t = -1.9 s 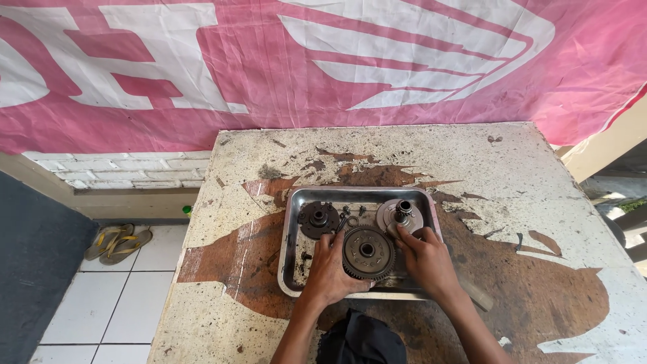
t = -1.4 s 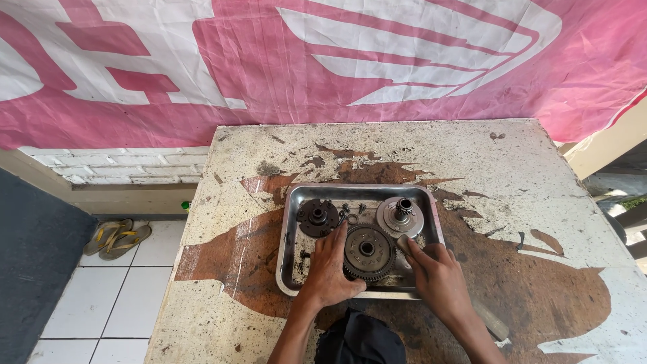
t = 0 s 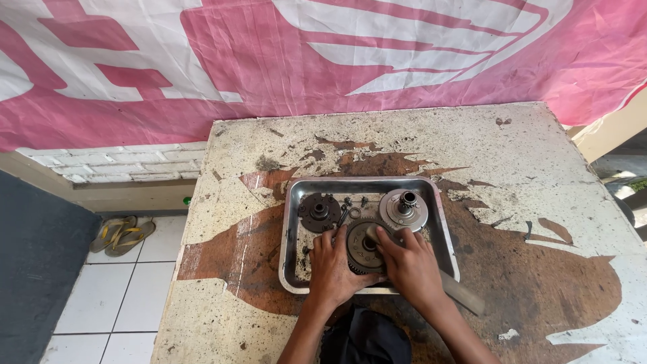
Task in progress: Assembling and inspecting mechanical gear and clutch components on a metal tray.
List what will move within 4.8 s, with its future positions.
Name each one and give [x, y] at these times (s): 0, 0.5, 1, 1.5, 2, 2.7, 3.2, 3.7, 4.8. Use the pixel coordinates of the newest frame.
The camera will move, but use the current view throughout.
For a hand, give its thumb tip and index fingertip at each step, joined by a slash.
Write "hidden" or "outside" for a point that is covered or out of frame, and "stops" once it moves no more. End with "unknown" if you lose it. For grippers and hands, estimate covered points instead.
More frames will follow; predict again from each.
wooden-handled brush: [427, 269] [420, 252] [420, 250] [433, 266] [445, 290] [430, 263] [437, 290] [438, 306] [437, 272]
right hand: [383, 250]/[378, 229] [377, 236]/[372, 218] [376, 234]/[370, 216] [384, 247]/[380, 229] [399, 270]/[392, 253] [384, 245]/[382, 227] [393, 267]/[388, 248] [393, 283]/[388, 265] [394, 261]/[384, 245]

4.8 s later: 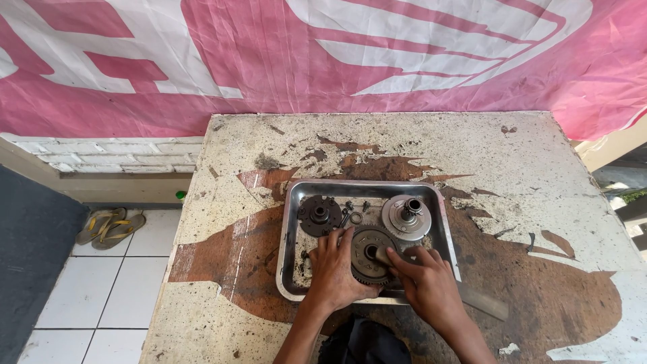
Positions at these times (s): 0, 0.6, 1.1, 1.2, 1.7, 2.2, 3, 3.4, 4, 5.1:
wooden-handled brush: [442, 283] [441, 285] [445, 303] [440, 279] [445, 304] [439, 310] [444, 301] [446, 302] [441, 301] [431, 283]
right hand: [398, 270]/[388, 252] [398, 267]/[389, 250] [403, 284]/[390, 263] [394, 258]/[389, 243] [402, 281]/[389, 260] [400, 286]/[389, 259] [401, 271]/[391, 249] [398, 275]/[389, 252] [400, 273]/[387, 247] [388, 249]/[383, 227]

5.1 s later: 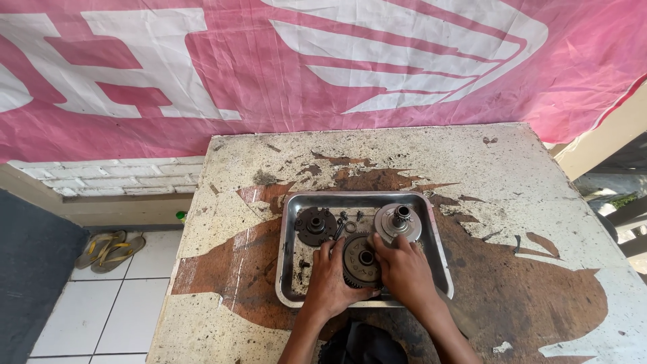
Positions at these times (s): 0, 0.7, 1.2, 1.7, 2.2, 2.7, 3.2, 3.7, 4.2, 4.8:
wooden-handled brush: [423, 286] [425, 309] [422, 288] [411, 275] [430, 278] [434, 283] [439, 294] [431, 277] [414, 254] [412, 249]
right hand: [380, 255]/[375, 235] [387, 277]/[382, 254] [380, 255]/[376, 236] [374, 246]/[370, 230] [382, 256]/[378, 239] [396, 273]/[381, 254] [407, 290]/[388, 267] [391, 267]/[385, 248] [375, 248]/[367, 232] [374, 240]/[365, 225]

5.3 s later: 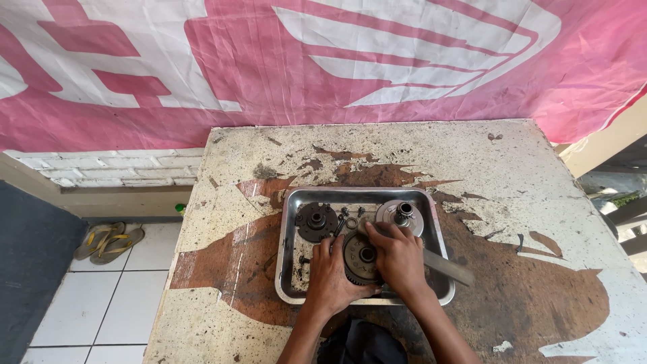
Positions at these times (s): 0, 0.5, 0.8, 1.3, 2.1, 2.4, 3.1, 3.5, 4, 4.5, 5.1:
wooden-handled brush: [417, 253] [424, 277] [417, 260] [414, 254] [424, 290] [421, 276] [425, 279] [438, 316] [433, 304] [428, 283] [418, 271]
right hand: [377, 242]/[365, 225] [386, 266]/[375, 243] [384, 250]/[365, 230] [381, 247]/[365, 224] [385, 269]/[378, 247] [383, 254]/[376, 236] [387, 256]/[378, 238] [402, 296]/[388, 269] [390, 274]/[383, 253] [388, 256]/[379, 240] [379, 244]/[372, 231]

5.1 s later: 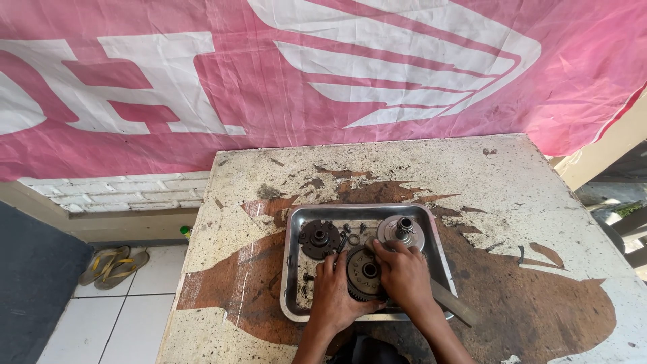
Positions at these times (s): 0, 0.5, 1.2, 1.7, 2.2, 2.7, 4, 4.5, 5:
wooden-handled brush: [422, 282] [427, 296] [433, 316] [425, 297] [415, 269] [444, 325] [429, 288] [420, 267] [438, 308]
right hand: [381, 257]/[374, 244] [387, 272]/[376, 254] [393, 292]/[383, 270] [384, 275]/[378, 255] [377, 250]/[368, 233] [405, 306]/[394, 280] [390, 278]/[377, 257] [389, 267]/[370, 242] [404, 310]/[385, 277]

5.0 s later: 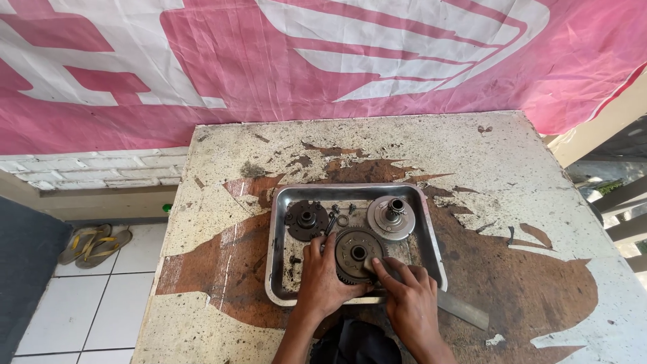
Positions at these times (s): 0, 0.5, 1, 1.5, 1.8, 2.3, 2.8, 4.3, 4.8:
wooden-handled brush: [427, 292] [411, 266] [410, 249] [421, 286] [409, 244] [421, 284] [425, 293] [420, 307] [417, 277]
right hand: [392, 294]/[373, 261] [374, 261]/[361, 236] [377, 243]/[361, 221] [386, 282]/[369, 258] [372, 236]/[358, 219] [388, 276]/[370, 252] [388, 283]/[371, 260] [384, 297]/[369, 266] [379, 256]/[370, 234]

